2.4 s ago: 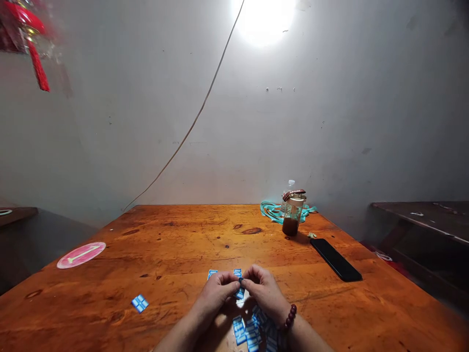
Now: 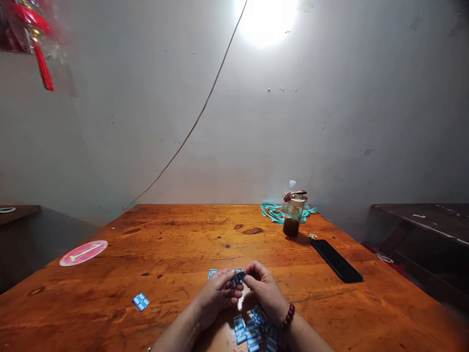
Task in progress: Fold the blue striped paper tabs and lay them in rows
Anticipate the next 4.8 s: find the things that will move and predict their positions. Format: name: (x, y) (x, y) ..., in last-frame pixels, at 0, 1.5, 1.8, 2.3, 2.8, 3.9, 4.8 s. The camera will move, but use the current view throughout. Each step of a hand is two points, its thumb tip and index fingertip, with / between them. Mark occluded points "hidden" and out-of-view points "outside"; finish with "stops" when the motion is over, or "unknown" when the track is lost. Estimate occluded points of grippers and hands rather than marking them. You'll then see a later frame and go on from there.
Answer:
blue striped paper tab stack: (239, 279) (240, 274) (241, 274) (241, 282) (242, 275) (259, 270) (262, 272)
left hand: (236, 270)/(241, 276) (239, 276)/(236, 275) (236, 269)/(238, 275) (243, 277)/(244, 282) (244, 276)/(244, 282) (237, 274)/(239, 274) (245, 306)/(248, 308)
right hand: (243, 276)/(247, 279) (243, 274)/(243, 269) (246, 272)/(250, 274) (247, 278)/(247, 280) (247, 270)/(249, 274) (261, 263)/(257, 256) (268, 304)/(263, 297)

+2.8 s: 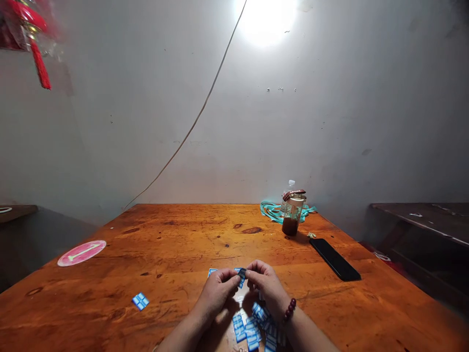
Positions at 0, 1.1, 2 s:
blue striped paper tab stack: (242, 274) (258, 269) (261, 270)
left hand: (243, 274)/(243, 281) (237, 272)/(239, 273) (244, 304)/(247, 306)
right hand: (246, 269)/(249, 273) (260, 262)/(256, 255) (267, 303)/(262, 295)

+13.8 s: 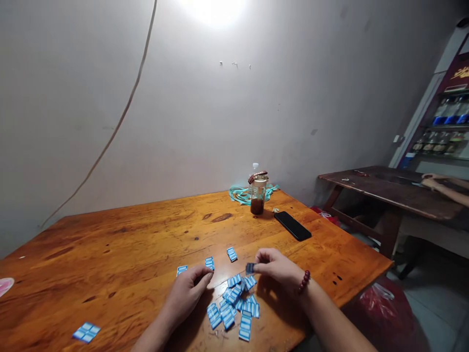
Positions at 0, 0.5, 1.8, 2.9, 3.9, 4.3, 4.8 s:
blue striped paper tab stack: (251, 268) (207, 263) (199, 262) (201, 266) (204, 265) (194, 261) (193, 262)
left hand: (212, 273)/(216, 276) (207, 264)/(211, 268) (201, 263)/(204, 261) (207, 266)/(206, 270) (208, 266)/(213, 270) (197, 261)/(200, 264) (197, 259)/(198, 266)
right hand: (253, 268)/(256, 268) (209, 266)/(211, 272) (239, 285)/(236, 283) (207, 266)/(208, 265) (208, 264)/(211, 267) (210, 272)/(210, 269) (215, 305)/(214, 305)

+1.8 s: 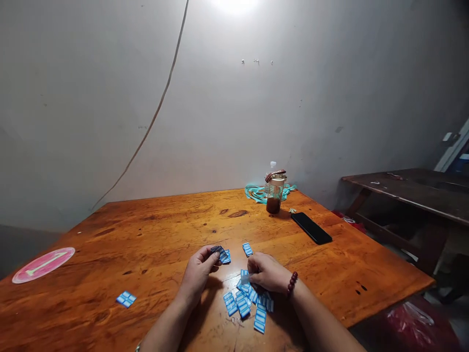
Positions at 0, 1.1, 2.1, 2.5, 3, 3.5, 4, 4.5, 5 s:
left hand: (220, 253)/(222, 252) (225, 257)/(224, 260) (226, 256)/(230, 261) (216, 251)/(218, 254) (216, 249)/(217, 255) (226, 257)/(227, 264) (216, 250)/(219, 254) (219, 250)/(221, 254) (225, 255)/(226, 261)
right hand: (254, 279)/(252, 277) (225, 257)/(226, 256) (225, 255)/(228, 259) (228, 263)/(227, 260) (231, 294)/(230, 293) (229, 256)/(228, 258) (246, 244)/(244, 246) (250, 266)/(244, 266) (230, 256)/(233, 261)

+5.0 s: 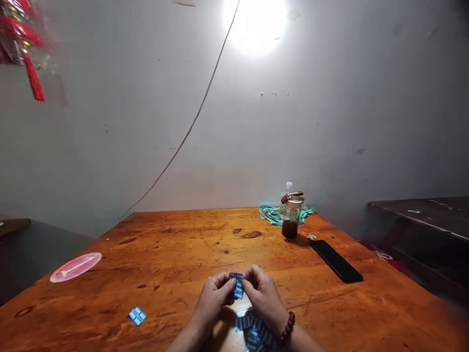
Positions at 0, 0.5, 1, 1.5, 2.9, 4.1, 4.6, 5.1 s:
blue striped paper tab stack: (237, 279) (237, 280) (237, 279) (239, 284) (239, 281) (239, 277) (240, 288) (238, 286)
left hand: (239, 278)/(239, 286) (240, 281)/(241, 286) (236, 277)/(239, 284) (243, 285)/(244, 297) (232, 274)/(239, 281) (239, 277)/(240, 284) (243, 287)/(245, 292) (239, 283)/(241, 287)
right hand: (244, 280)/(247, 287) (246, 278)/(247, 284) (244, 279)/(245, 285) (243, 285)/(239, 283) (243, 278)/(244, 275) (242, 274)/(244, 280) (244, 281)/(244, 288) (241, 300)/(233, 278)

